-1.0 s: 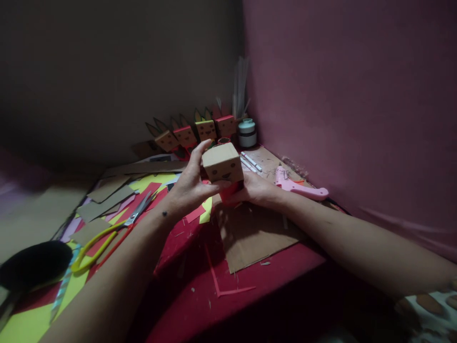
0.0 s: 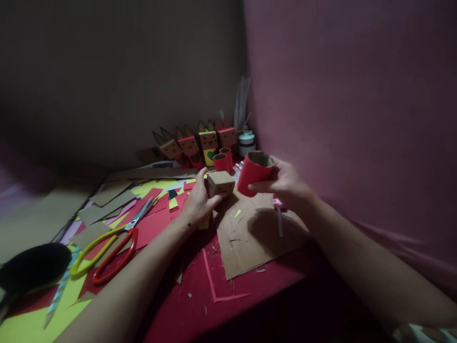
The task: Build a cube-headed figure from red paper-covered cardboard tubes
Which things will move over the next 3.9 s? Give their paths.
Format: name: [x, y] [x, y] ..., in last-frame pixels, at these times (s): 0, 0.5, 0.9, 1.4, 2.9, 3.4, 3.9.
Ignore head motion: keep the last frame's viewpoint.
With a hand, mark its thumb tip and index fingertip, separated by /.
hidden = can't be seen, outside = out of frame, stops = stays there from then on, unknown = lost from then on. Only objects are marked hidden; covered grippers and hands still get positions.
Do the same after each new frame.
red paper-covered cardboard tube: [255, 173] [302, 198] [308, 205] [319, 203] [250, 187] [251, 189] [251, 191]
pink hot glue gun: [278, 202] [278, 202] [288, 191] [284, 175] hidden [208, 200] hidden
left hand: [224, 193]/[209, 168] [259, 206]/[260, 198] [284, 204]/[283, 197] [291, 192]/[300, 191] unknown
right hand: [248, 189]/[247, 167] [295, 209]/[290, 189] [303, 214]/[294, 191] [327, 214]/[301, 190] [245, 208]/[236, 189] [246, 212]/[232, 189] [247, 213]/[233, 191]

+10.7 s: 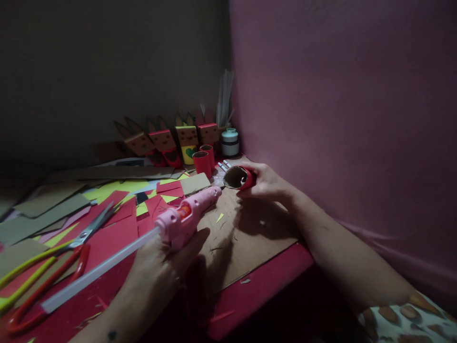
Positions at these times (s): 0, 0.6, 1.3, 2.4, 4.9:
red paper-covered cardboard tube: [240, 178] [239, 179] [238, 180] [236, 183] [234, 186]
pink hot glue gun: [186, 216] [188, 218] [192, 221] [194, 225] [194, 227]
left hand: [214, 224]/[212, 194] [216, 226]/[216, 196] [217, 229]/[224, 197] [221, 226]/[221, 208] [218, 232]/[236, 198]
right hand: [238, 196]/[228, 175] [238, 195]/[227, 173] [238, 195]/[227, 176] [237, 197]/[225, 176] [235, 200]/[219, 182]

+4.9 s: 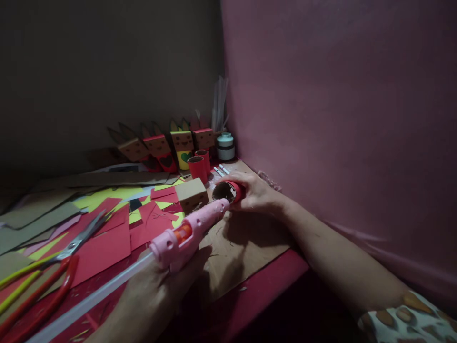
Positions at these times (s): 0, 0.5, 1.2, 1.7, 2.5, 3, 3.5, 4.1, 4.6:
red paper-covered cardboard tube: [229, 191] [228, 194] [229, 198] [229, 198] [229, 198] [228, 198] [277, 148] [310, 195] [263, 210]
pink hot glue gun: [187, 235] [187, 235] [185, 234] [185, 234] [178, 228] [175, 225] [210, 205] [264, 191] [255, 188]
left hand: [212, 240]/[230, 204] [213, 236]/[230, 205] [214, 240]/[213, 205] [214, 243]/[216, 205] [207, 234]/[212, 199] [202, 228]/[202, 198] [217, 224]/[217, 198] [258, 201]/[252, 190] [181, 206]/[173, 173]
right hand: [231, 205]/[214, 188] [230, 207]/[214, 191] [230, 211]/[210, 192] [230, 211]/[211, 192] [231, 211]/[208, 192] [233, 210]/[212, 192] [255, 164]/[259, 137] [282, 210]/[293, 172] [250, 225]/[248, 193]

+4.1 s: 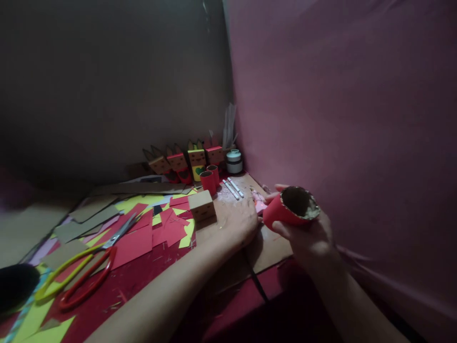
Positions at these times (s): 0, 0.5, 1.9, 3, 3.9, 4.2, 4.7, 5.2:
cardboard cube head with drawn face: [202, 208] [202, 208] [179, 187] [182, 189] [183, 190] stops
red paper-covered cardboard tube: [289, 211] [256, 221] [200, 216] [201, 216] [202, 217] [201, 218] stops
left hand: [258, 213]/[254, 203] [191, 214]/[187, 185] [176, 194]/[179, 178] [180, 195]/[182, 180] [181, 197]/[186, 181] [181, 197]/[186, 182] [182, 198]/[187, 183] [183, 198]/[190, 190]
right hand: [266, 222]/[277, 191] [242, 233]/[245, 206] [187, 222]/[186, 210] [188, 211]/[187, 207] [189, 211]/[190, 210] [190, 211]/[188, 209] [190, 210]/[189, 210] [194, 210]/[190, 210]

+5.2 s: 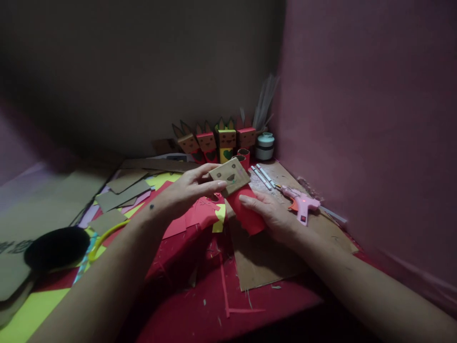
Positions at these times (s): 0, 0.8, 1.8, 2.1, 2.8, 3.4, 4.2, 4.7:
cardboard cube head with drawn face: [230, 177] [229, 179] [247, 178] [244, 175] [242, 174] [241, 174] [243, 174] [241, 178]
red paper-covered cardboard tube: [246, 210] [245, 212] [247, 204] [245, 202] [244, 201] [243, 201] [244, 203] [244, 205]
left hand: [228, 184]/[230, 174] [228, 175]/[231, 167] [239, 200]/[230, 152] [240, 199]/[230, 156] [243, 199]/[235, 159] [240, 209]/[241, 171] [252, 199]/[241, 171] [252, 197]/[246, 178]
right hand: [238, 198]/[229, 196] [236, 200]/[229, 201] [240, 207]/[239, 190] [240, 207]/[236, 189] [239, 207]/[238, 191] [237, 212]/[235, 187] [248, 179]/[247, 150] [234, 179]/[227, 165]

